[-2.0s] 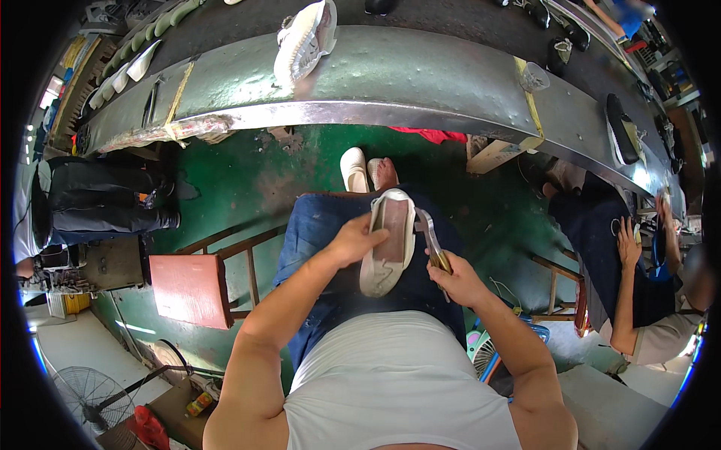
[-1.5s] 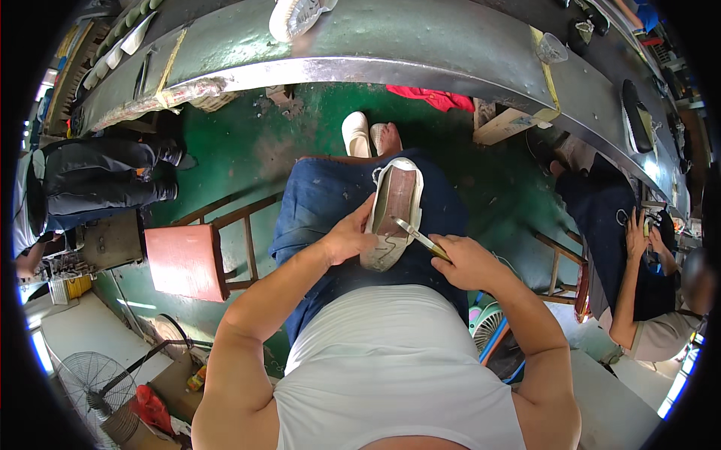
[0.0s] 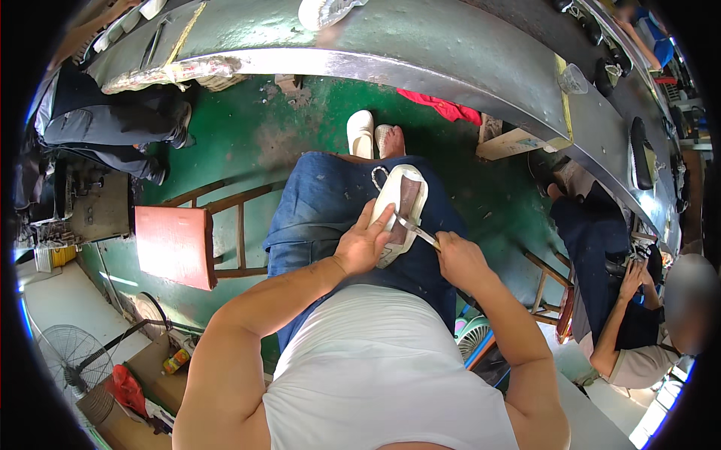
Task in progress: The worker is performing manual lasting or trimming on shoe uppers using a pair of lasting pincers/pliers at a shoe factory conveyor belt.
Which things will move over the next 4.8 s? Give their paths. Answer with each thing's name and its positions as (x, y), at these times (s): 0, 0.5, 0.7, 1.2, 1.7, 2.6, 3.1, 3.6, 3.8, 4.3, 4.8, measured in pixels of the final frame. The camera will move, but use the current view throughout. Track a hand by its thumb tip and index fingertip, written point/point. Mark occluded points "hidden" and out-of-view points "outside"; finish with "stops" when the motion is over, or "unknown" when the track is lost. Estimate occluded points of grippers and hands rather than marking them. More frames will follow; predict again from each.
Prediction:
white loafer on a shoe last: (398, 214) (396, 216) (390, 219) (396, 216) (384, 220) (382, 214) (386, 212) (383, 212) (381, 213) (384, 215) (382, 209)
metal lasting pincers: (420, 233) (411, 201) (410, 206) (429, 236) (448, 238) (397, 223) (412, 236) (415, 201) (400, 204) (411, 213) (430, 230)
left hand: (383, 233)/(386, 204) (388, 239)/(393, 207) (380, 238)/(366, 209) (377, 251)/(372, 198) (412, 190)/(401, 159) (367, 198)/(378, 187) (382, 208)/(384, 179) (383, 206)/(368, 178) (384, 205)/(370, 177) (377, 242)/(363, 201) (384, 190)/(375, 180)
right hand: (440, 249)/(443, 239) (421, 216)/(434, 222) (419, 229)/(430, 237) (431, 250)/(430, 256) (440, 253)/(435, 253) (403, 248)/(412, 244) (410, 243)/(404, 249) (411, 200)/(417, 217) (408, 211)/(418, 219) (415, 228)/(427, 234) (429, 240)/(430, 252)

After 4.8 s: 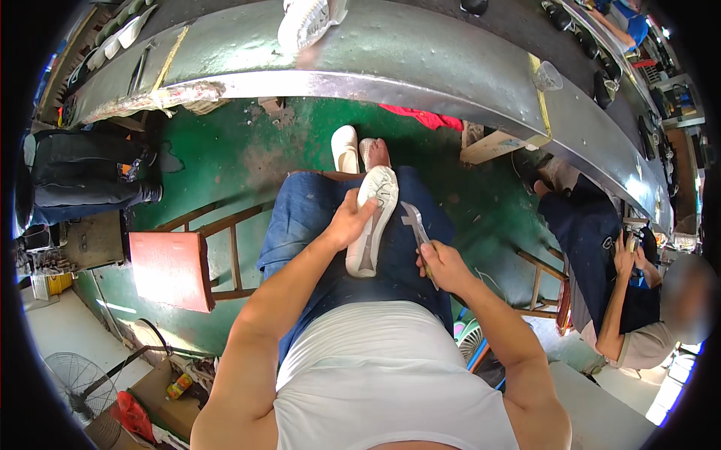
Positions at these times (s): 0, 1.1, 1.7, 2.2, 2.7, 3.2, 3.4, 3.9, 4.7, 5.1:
white loafer on a shoe last: (372, 220) (380, 204) (380, 219) (393, 144) outside (498, 3) stops
white loafer on a shoe last: (310, 22) (310, 22) (310, 22) (310, 22) (320, 4) (318, 4) (305, 14) (384, 233) (372, 220) (368, 223)
metal lasting pincers: (420, 237) hidden hidden (413, 268) (413, 268) (413, 268) (413, 268) (421, 276) (414, 241) (402, 230)
left hand: (372, 202)/(364, 193) (371, 189)/(373, 172) (359, 187)/(380, 189) (388, 155)/(354, 117) (320, 18)/(284, 7) (319, 30)/(281, 14) (304, 41)/(274, 28) (364, 269)/(357, 227) (374, 190)/(366, 160) (363, 188)/(363, 165)
right hand: (420, 247)/(422, 259) (392, 268)/(405, 207) (382, 260)/(395, 205) (408, 233)/(428, 167) (476, 5)/(471, 7) (466, 36)/(489, 29) (448, 146)/(463, 123) (434, 298)/(439, 273) (415, 267)/(409, 262) (397, 243)/(396, 246)

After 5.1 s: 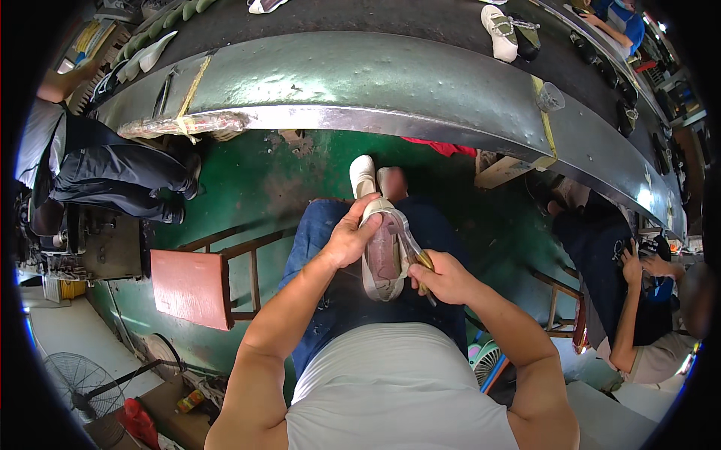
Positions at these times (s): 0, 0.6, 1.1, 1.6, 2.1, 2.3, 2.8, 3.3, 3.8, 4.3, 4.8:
white loafer on a shoe last: (384, 250) (383, 249) (394, 289) (395, 289) (392, 263) (393, 242) (394, 259) (404, 256) (410, 249) (410, 256) (402, 251)
metal lasting pincers: (417, 255) (409, 246) (416, 246) (416, 249) (408, 233) (431, 203) (430, 243) (421, 279) (379, 295) (426, 267) (400, 282)
left hand: (379, 216)/(379, 194) (376, 216)/(375, 196) (393, 312)/(389, 252) (401, 312)/(390, 256) (391, 290)/(376, 240) (383, 249)/(378, 232) (380, 262)/(393, 254) (394, 286)/(392, 249) (401, 289)/(398, 246) (399, 292)/(397, 245) (370, 244)/(383, 246)
right hand: (412, 268)/(411, 271) (419, 272)/(422, 258) (408, 271)/(406, 254) (403, 269)/(400, 257) (395, 281)/(407, 235) (402, 243)/(421, 220) (414, 267)/(428, 251) (440, 287)/(437, 269) (400, 305)/(397, 296) (446, 278)/(439, 258) (407, 300)/(415, 294)

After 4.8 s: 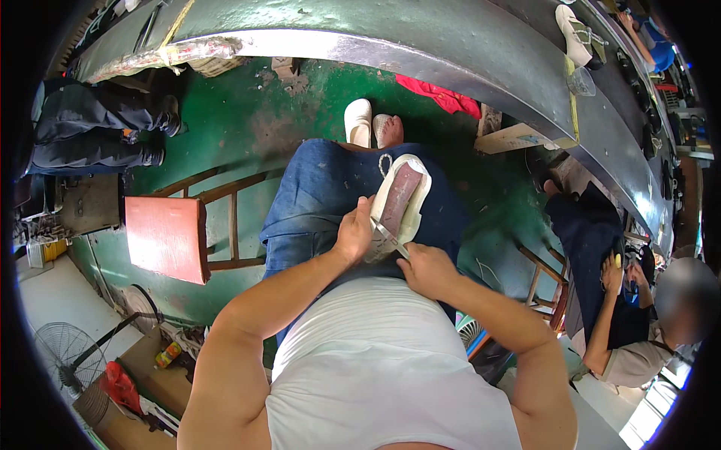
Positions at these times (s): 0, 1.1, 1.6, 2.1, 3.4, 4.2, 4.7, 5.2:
white loafer on a shoe last: (398, 206) (401, 207) (396, 209) (397, 206) (392, 210) (387, 211) stops
metal lasting pincers: (393, 241) (423, 189) (410, 222) (400, 234) (420, 214) (411, 228) (446, 215) (415, 185)
left hand: (365, 195)/(377, 198) (398, 222)/(407, 192) (377, 228)/(372, 201) (383, 253)/(374, 199) (387, 203)/(384, 200) (394, 191)/(392, 179) (399, 191)/(393, 188) (402, 197)/(391, 190)
right hand: (400, 262)/(408, 255) (427, 203)/(439, 206) (415, 230)/(426, 233) (407, 247)/(419, 246) (426, 238)/(433, 236) (402, 238)/(403, 248) (441, 220)/(439, 236) (422, 198)/(432, 208)

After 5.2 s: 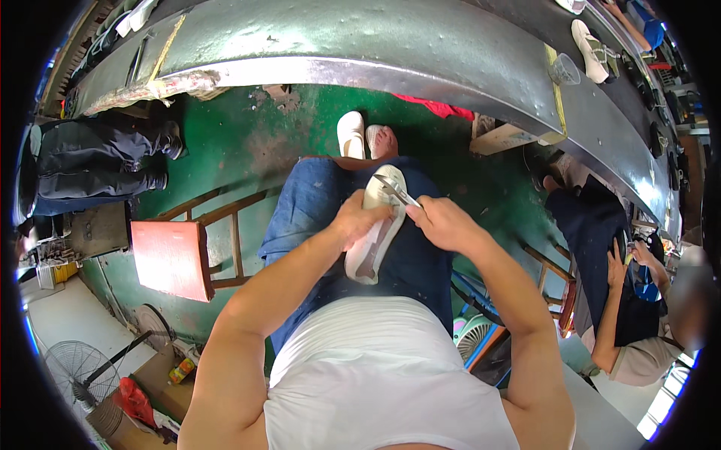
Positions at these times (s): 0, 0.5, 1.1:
metal lasting pincers: (402, 196) (409, 247) (408, 263)
left hand: (392, 208)/(382, 201) (394, 210)/(391, 200) (388, 229)/(373, 191)
right hand: (409, 209)/(422, 217) (416, 265)/(424, 262) (417, 278)/(428, 272)

